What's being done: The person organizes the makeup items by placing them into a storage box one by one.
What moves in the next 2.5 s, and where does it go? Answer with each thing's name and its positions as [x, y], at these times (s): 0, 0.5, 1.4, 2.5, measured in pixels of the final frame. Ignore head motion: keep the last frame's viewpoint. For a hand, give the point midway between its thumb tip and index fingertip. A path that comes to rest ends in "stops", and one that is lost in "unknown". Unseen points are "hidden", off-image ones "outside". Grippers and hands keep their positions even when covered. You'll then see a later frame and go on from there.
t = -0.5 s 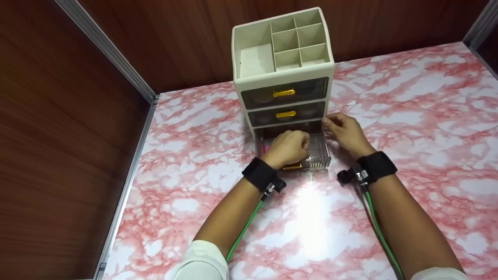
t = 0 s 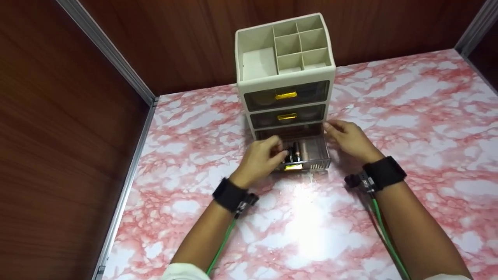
left hand: [287, 151] [263, 167] [260, 155] unknown
right hand: [327, 122] [330, 157] [328, 145] unknown

